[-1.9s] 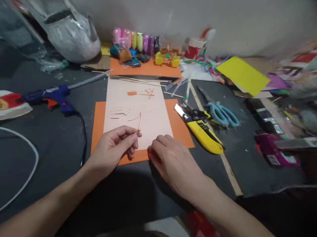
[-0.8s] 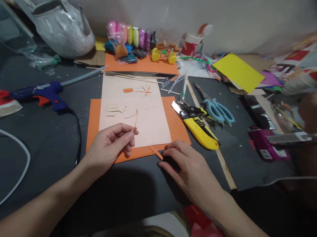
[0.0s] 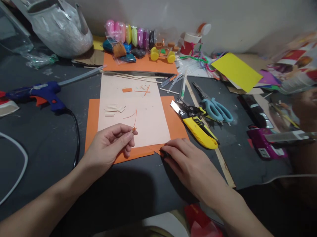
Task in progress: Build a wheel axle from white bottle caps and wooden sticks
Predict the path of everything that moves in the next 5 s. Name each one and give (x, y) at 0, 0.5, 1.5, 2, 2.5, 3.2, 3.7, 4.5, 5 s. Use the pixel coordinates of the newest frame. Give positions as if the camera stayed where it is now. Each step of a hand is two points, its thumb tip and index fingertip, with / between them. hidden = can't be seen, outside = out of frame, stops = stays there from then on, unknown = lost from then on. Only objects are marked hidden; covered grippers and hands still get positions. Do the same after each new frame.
short wooden stick with orange tip: (134, 130) (148, 149) (149, 147) (151, 147) (150, 148) (145, 141) (143, 139) (145, 142) (148, 141)
orange paper strip: (158, 153) (157, 151) (159, 152) (155, 150) (153, 150) (150, 157) (147, 161) (146, 157) (145, 150)
left hand: (134, 133)/(134, 136) (147, 149)/(148, 155) (149, 145)/(149, 153) (148, 146)/(149, 154) (146, 147)/(149, 153) (144, 144)/(148, 149) (142, 143)/(144, 151) (145, 148)/(144, 154) (139, 145)/(140, 149)
right hand: (166, 155)/(162, 151) (165, 157)/(160, 153) (175, 163)/(164, 158) (160, 160)/(156, 148) (153, 150)/(155, 151) (149, 146)/(149, 151) (140, 144)/(143, 134) (148, 139)/(147, 142) (151, 142)/(151, 143)

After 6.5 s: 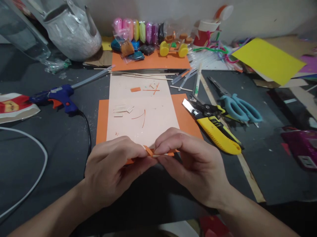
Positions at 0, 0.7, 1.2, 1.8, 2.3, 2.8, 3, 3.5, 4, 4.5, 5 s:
short wooden stick with orange tip: (158, 155) (154, 153) (160, 153) (157, 150) (155, 151) (155, 152) (154, 154) (155, 156) (156, 153) (160, 151) (161, 150)
orange paper strip: (149, 151) (152, 137) (156, 133) (160, 140) (160, 137) (159, 139) (161, 140) (162, 138) (161, 137) (152, 145) (159, 154)
left hand: (151, 153)/(148, 159) (151, 150)/(163, 160) (150, 146)/(153, 162) (152, 147)/(157, 162) (154, 153)/(160, 162) (156, 159)/(159, 160) (155, 158)/(158, 164) (154, 158)/(155, 164) (153, 153)/(156, 163) (153, 146)/(153, 158) (151, 154)/(160, 156)
right hand: (157, 154)/(157, 159) (162, 153)/(154, 150) (149, 157)/(154, 150) (158, 146)/(157, 155) (158, 145)/(161, 155) (157, 148)/(161, 157) (157, 148)/(161, 156) (156, 150)/(164, 158) (158, 148)/(161, 154) (155, 149)/(154, 155) (158, 150)/(155, 153)

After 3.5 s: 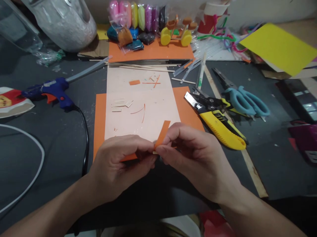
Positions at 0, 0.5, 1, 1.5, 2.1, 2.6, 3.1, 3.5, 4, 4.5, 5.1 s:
short wooden stick with orange tip: (155, 153) (156, 149) (161, 147) (162, 146) (156, 145) (154, 143) (151, 142) (151, 142) (151, 145) (153, 146) (153, 149)
orange paper strip: (162, 134) (161, 132) (152, 140) (159, 150) (157, 145) (158, 142) (152, 142) (155, 143) (159, 136) (160, 137) (157, 149)
left hand: (154, 155)/(156, 161) (153, 149)/(157, 160) (153, 142)/(153, 154) (151, 150)/(161, 152) (151, 144)/(151, 142) (154, 142)/(154, 144) (151, 143)/(149, 150) (149, 143)/(147, 153) (152, 145)/(148, 155) (148, 147)/(150, 156) (148, 148)/(148, 159)
right hand: (157, 146)/(165, 155) (158, 144)/(161, 150) (155, 145)/(154, 152) (158, 146)/(155, 150) (156, 145)/(153, 150) (154, 144)/(152, 150) (154, 143)/(148, 147) (152, 142)/(151, 149) (152, 144)/(154, 150) (155, 144)/(156, 151) (154, 151)/(151, 155)

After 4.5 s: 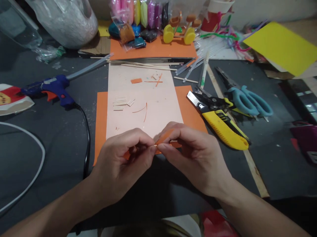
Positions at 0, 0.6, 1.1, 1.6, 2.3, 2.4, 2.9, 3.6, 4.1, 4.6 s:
orange paper strip: (163, 137) (162, 149) (160, 146) (161, 143) (165, 144) (162, 142) (162, 143) (163, 142) (161, 145) (164, 144)
left hand: (152, 147)/(153, 156) (152, 148)/(151, 159) (153, 145)/(160, 145) (156, 145)/(160, 148) (158, 146)/(159, 148) (157, 145)/(159, 148) (155, 140)/(154, 143) (157, 143)/(155, 144) (158, 148)/(161, 146) (157, 146)/(160, 146)
right hand: (159, 144)/(159, 151) (158, 150)/(156, 155) (162, 144)/(159, 149) (160, 143)/(160, 152) (159, 142)/(160, 149) (158, 141)/(161, 149) (159, 142)/(159, 149) stops

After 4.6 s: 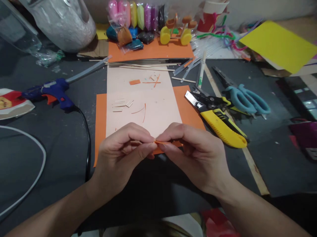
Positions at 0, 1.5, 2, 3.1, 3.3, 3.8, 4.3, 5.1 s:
orange paper strip: (161, 144) (160, 144) (158, 144) (157, 143) stops

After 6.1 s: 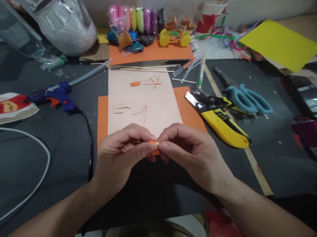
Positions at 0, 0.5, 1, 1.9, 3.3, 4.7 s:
short wooden stick with orange tip: (157, 143) (154, 135) (157, 137) hidden (150, 135) (152, 141)
orange paper strip: (153, 142) (149, 141) hidden hidden (144, 130) (147, 133)
left hand: (158, 144)/(158, 142) (155, 145)/(153, 140) (164, 155)/(163, 155) (162, 151)/(157, 154) (145, 129)/(146, 130) (149, 130)/(148, 132)
right hand: (154, 141)/(160, 149) (162, 133)/(160, 137) (158, 162)/(154, 155) (159, 154)/(156, 147) (155, 135)/(157, 138) (159, 136)/(158, 143)

